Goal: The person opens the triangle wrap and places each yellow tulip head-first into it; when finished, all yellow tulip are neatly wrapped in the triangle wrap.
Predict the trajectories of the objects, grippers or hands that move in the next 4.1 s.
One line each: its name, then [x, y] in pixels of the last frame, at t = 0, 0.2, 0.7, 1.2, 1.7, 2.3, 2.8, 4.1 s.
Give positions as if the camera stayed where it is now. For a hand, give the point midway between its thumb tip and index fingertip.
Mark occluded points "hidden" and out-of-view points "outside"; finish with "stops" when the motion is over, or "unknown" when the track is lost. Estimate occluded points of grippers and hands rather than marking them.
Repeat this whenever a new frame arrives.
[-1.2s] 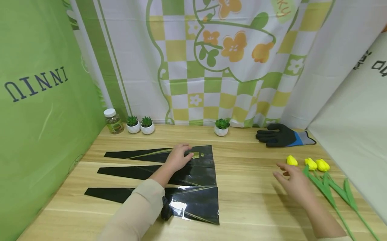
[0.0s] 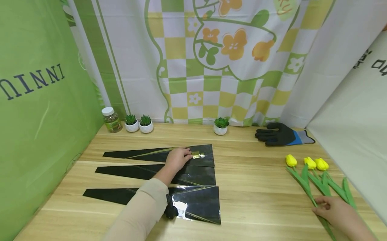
yellow tulip: [307, 189] [307, 189] [302, 173] [288, 147] [272, 146] [247, 147] [231, 148] [226, 155]
right hand: [311, 205] [312, 204] [306, 182] [279, 154] [263, 146] [240, 147] [225, 149] [227, 155]

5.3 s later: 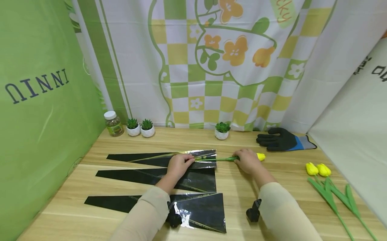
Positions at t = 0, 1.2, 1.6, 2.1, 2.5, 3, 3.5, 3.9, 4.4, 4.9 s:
yellow tulip: [229, 159] [217, 161] [216, 161] [210, 159] [202, 158] [197, 158] [192, 157] [188, 158] stops
right hand: [235, 158] [240, 153] [250, 157] [244, 156] [234, 155] [224, 155] [219, 157] [216, 159] [216, 159] [235, 162]

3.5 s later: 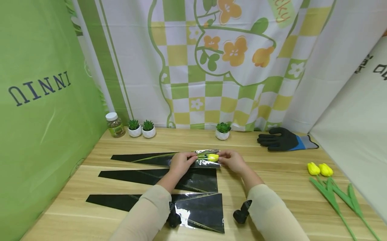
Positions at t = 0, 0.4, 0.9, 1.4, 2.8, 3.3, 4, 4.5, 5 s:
yellow tulip: [193, 157] [188, 158] [186, 159] [185, 158] [179, 149] stops
yellow tulip: [331, 198] [331, 198] [331, 198] [331, 198] [333, 201] [328, 194] [322, 184] [300, 166] [277, 158]
left hand: [201, 155] [201, 156] [202, 158] [206, 157] [205, 151] [204, 151] [205, 173] [205, 178] [205, 177]
right hand: [220, 157] [216, 159] [217, 159] [236, 162] [335, 207] unknown

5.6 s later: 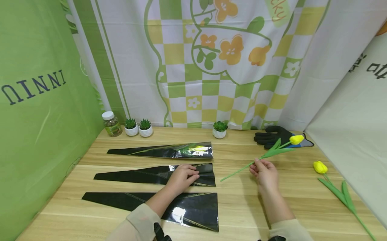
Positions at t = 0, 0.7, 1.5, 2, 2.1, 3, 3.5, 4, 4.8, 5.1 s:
yellow tulip: [265, 156] [267, 157] [255, 160] [237, 165] [235, 165] [228, 170] [227, 170] [227, 170] [220, 174] [214, 174]
right hand: [259, 159] [258, 158] [246, 162] [228, 167] [225, 167] [225, 172] [230, 169] [237, 167] [231, 175] [224, 176]

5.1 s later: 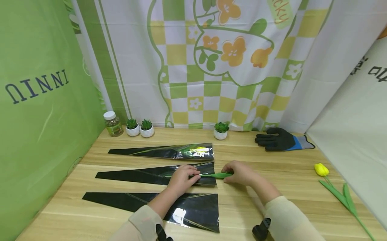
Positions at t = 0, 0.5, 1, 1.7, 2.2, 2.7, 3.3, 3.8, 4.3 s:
yellow tulip: [215, 175] [214, 176] [214, 176] [210, 175] [200, 174] [193, 174] [189, 174] [184, 174] [183, 174]
right hand: [225, 177] [224, 175] [243, 172] [244, 173] [229, 172] [219, 171] [217, 172] [213, 174] [213, 174]

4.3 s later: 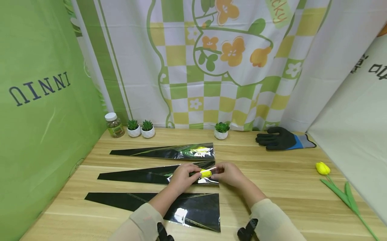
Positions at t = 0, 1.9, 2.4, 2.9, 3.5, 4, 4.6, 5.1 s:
yellow tulip: [184, 174] [177, 165] stops
yellow tulip: [347, 200] hidden hidden hidden [301, 171] [280, 167] [268, 164] [266, 165]
black triangular flower wrap: [164, 175] [165, 165] stops
black triangular flower wrap: [163, 206] [163, 206] [163, 206] [163, 206] [163, 205] [163, 200] [164, 195] [163, 194]
left hand: [204, 171] [203, 161] [204, 162] [205, 176] [211, 198] [211, 196] [211, 192] [211, 189]

